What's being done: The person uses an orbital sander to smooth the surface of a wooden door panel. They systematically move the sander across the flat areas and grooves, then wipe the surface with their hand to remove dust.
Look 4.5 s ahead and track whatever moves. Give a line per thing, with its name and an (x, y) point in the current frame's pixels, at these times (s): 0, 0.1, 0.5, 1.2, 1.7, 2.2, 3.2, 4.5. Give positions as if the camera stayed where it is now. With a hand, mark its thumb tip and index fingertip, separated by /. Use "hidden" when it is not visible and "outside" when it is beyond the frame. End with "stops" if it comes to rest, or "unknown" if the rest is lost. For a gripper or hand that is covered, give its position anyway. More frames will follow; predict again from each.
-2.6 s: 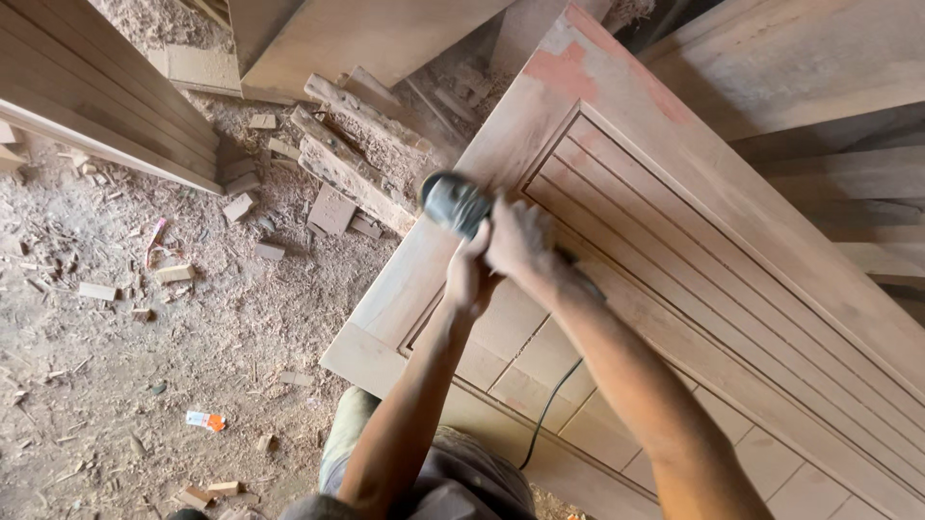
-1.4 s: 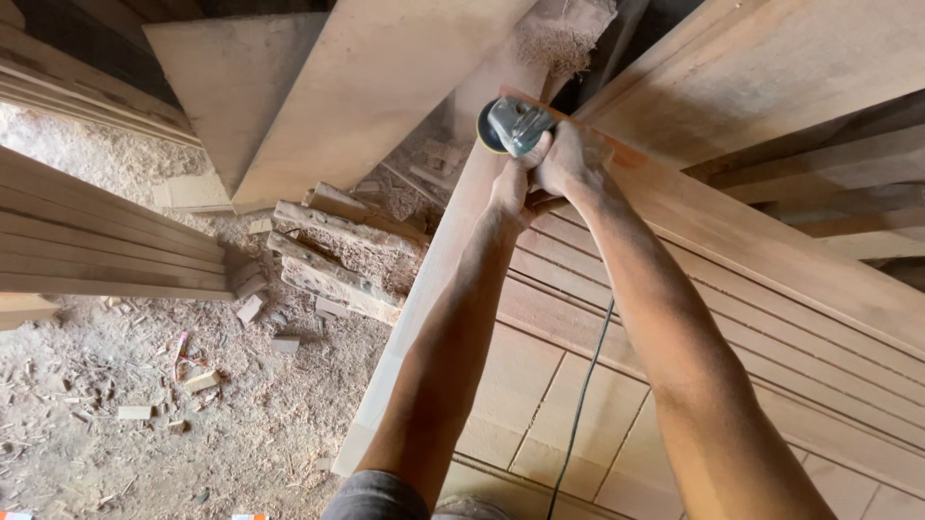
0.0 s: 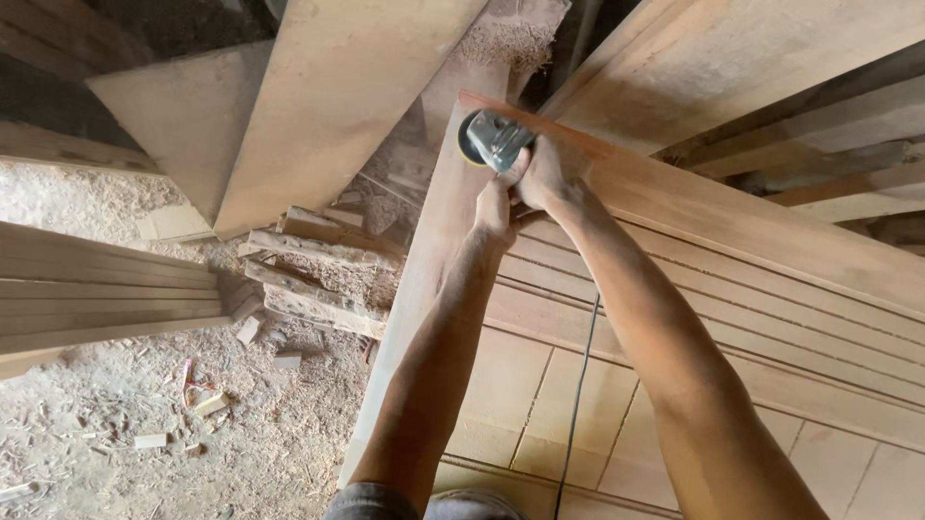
corded teal and silver disc sander: (499, 142) (502, 137) (462, 246) (509, 133) (542, 135) (694, 214) (585, 146) (489, 159)
left hand: (520, 155)/(529, 159) (522, 152)/(532, 159) (485, 263)/(507, 246) (529, 148)/(533, 159) (565, 149)/(560, 174) (715, 244)/(689, 253) (604, 166)/(594, 183) (508, 176)/(517, 188)
right hand: (504, 169)/(520, 156) (503, 158)/(511, 142) (491, 261)/(499, 237) (515, 160)/(523, 151) (551, 150)/(561, 141) (685, 247)/(699, 246) (594, 175)/(600, 164) (504, 179)/(516, 173)

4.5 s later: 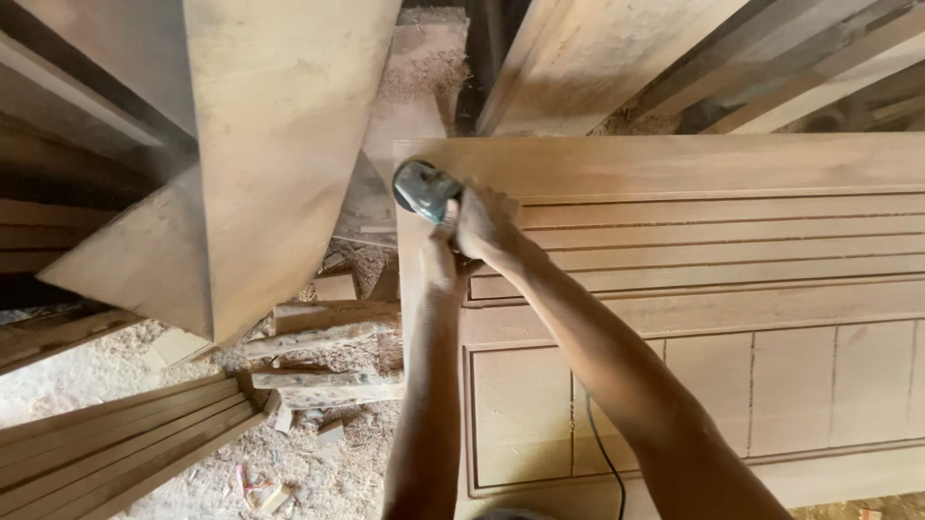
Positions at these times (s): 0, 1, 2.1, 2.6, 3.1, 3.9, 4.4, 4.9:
corded teal and silver disc sander: (429, 192) (814, 203) (688, 144) (885, 160) (873, 138) (875, 128) outside (749, 140)
left hand: (450, 203)/(468, 206) (856, 231)/(816, 230) (726, 163)/(715, 165) (924, 183)/(876, 187) (900, 163)/(858, 175) outside/(906, 162) outside/(924, 204) (804, 159)/(793, 147)
right hand: (451, 204)/(461, 194) (820, 237)/(825, 221) (702, 171)/(703, 166) (879, 199)/(883, 197) (869, 178)/(880, 174) (855, 161)/(863, 166) (920, 213)/outside (727, 183)/(735, 176)

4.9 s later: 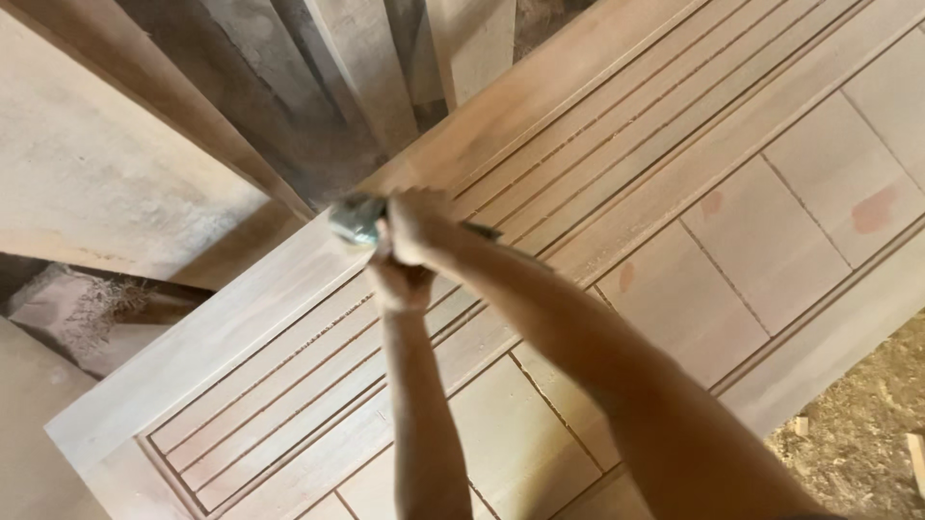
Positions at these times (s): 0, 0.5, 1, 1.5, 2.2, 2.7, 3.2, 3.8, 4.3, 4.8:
corded teal and silver disc sander: (363, 221) (532, 158) (587, 131) (295, 321) (280, 491) (325, 459) (280, 489) (300, 489) (450, 384) (459, 375)
left hand: (380, 224)/(399, 199) (558, 172)/(574, 169) (619, 144)/(616, 154) (299, 327)/(336, 320) (288, 503)/(324, 477) (332, 487)/(360, 461) (286, 508)/(322, 478) (306, 503)/(343, 472) (469, 398)/(492, 382) (479, 390)/(495, 374)
right hand: (409, 247)/(423, 229) (566, 189)/(568, 164) (594, 176)/(611, 160) (322, 341)/(330, 321) (300, 494)/(309, 479) (335, 458)/(348, 448) (297, 498)/(307, 474) (314, 496)/(328, 475) (473, 389)/(485, 379) (489, 374)/(501, 368)

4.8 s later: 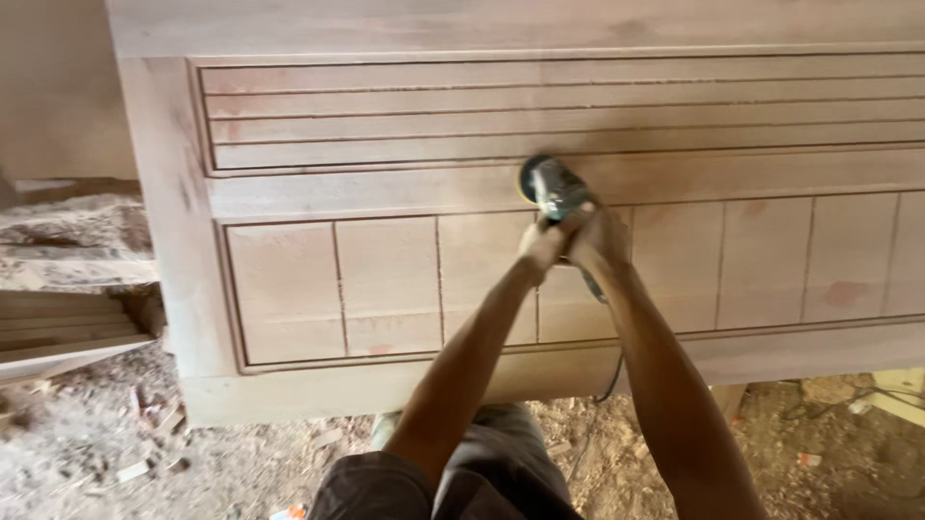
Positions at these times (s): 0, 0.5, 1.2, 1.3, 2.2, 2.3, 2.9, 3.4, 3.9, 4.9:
corded teal and silver disc sander: (555, 191) (356, 186) (684, 186) (710, 188) (496, 200) (532, 209) (755, 226) (877, 239) (672, 203) (920, 218)
left hand: (585, 207)/(578, 210) (377, 197)/(397, 189) (722, 206)/(702, 211) (754, 207)/(729, 211) (523, 216)/(522, 206) (561, 226)/(552, 211) (806, 243)/(776, 242) (923, 264)/(872, 267) (707, 224)/(693, 221) outside/(918, 239)
right hand: (584, 204)/(590, 207) (381, 195)/(390, 197) (686, 220)/(699, 204) (707, 224)/(722, 206) (519, 214)/(523, 218) (561, 204)/(549, 220) (760, 264)/(778, 240) (856, 274)/(869, 258) (681, 218)/(688, 210) (917, 260)/outside

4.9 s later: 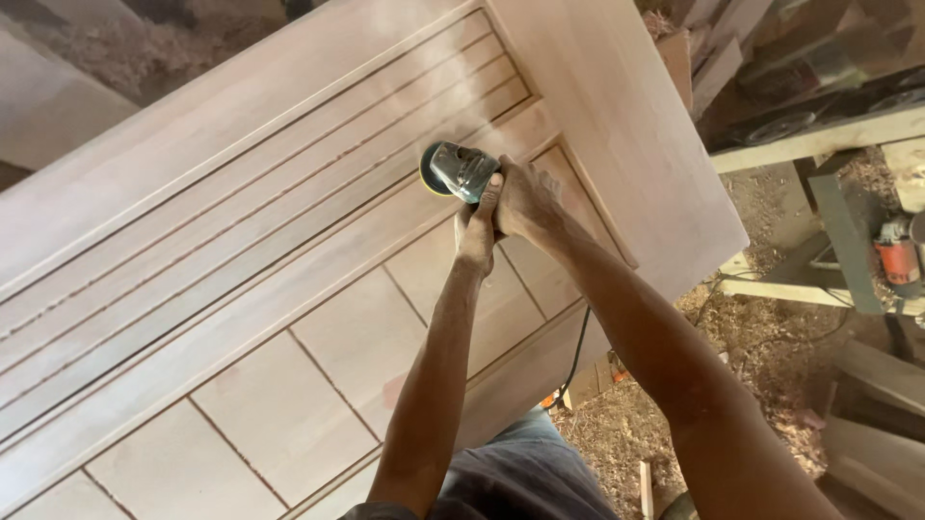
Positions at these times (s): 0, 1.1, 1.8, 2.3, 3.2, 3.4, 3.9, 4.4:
corded teal and silver disc sander: (462, 173) (506, 196) (317, 289) (466, 192) outside outside outside outside
left hand: (494, 180)/(498, 181) (539, 210)/(539, 206) (343, 296)/(363, 270) (496, 208)/(496, 209) (52, 363)/(85, 327) outside/(5, 217) outside outside
right hand: (491, 214)/(502, 179) (528, 235)/(538, 203) (352, 288)/(363, 270) (473, 225)/(488, 201) (94, 370)/(63, 322) (22, 262)/(14, 217) outside outside

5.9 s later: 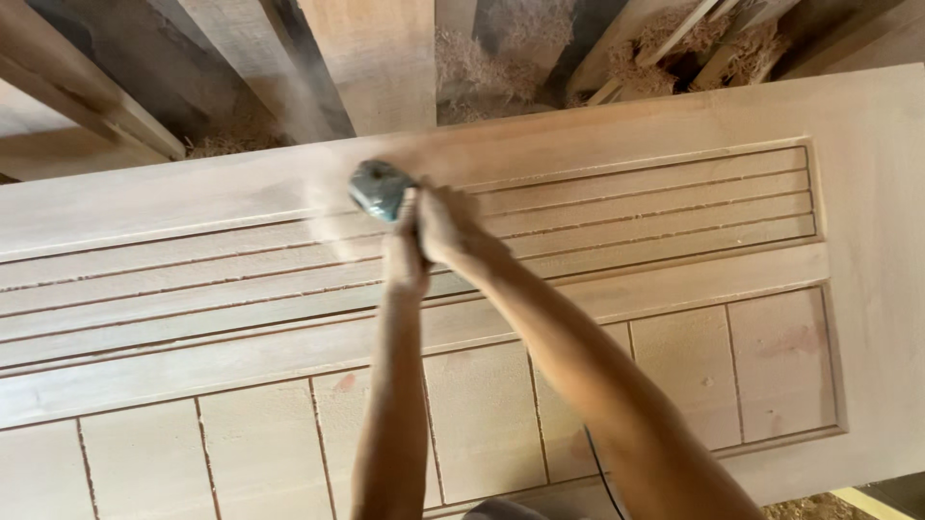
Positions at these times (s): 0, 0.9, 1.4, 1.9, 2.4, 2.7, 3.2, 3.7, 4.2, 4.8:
corded teal and silver disc sander: (384, 194) (720, 120) (423, 124) (433, 120) (732, 94) (826, 86) (803, 96) (514, 119) (531, 149) (910, 117)
left hand: (410, 193)/(431, 193) (769, 131)/(753, 143) (450, 123)/(470, 132) (463, 119)/(480, 125) (788, 97)/(764, 113) (904, 94)/(866, 118) (874, 105)/(838, 124) (540, 127)/(556, 131) (560, 158)/(580, 151) outside
right hand: (410, 196)/(423, 205) (706, 161)/(715, 150) (443, 139)/(450, 134) (464, 123)/(464, 134) (748, 127)/(763, 110) (833, 131)/(844, 124) (817, 144)/(824, 130) (539, 134)/(542, 133) (561, 168)/(570, 158) (916, 158)/outside

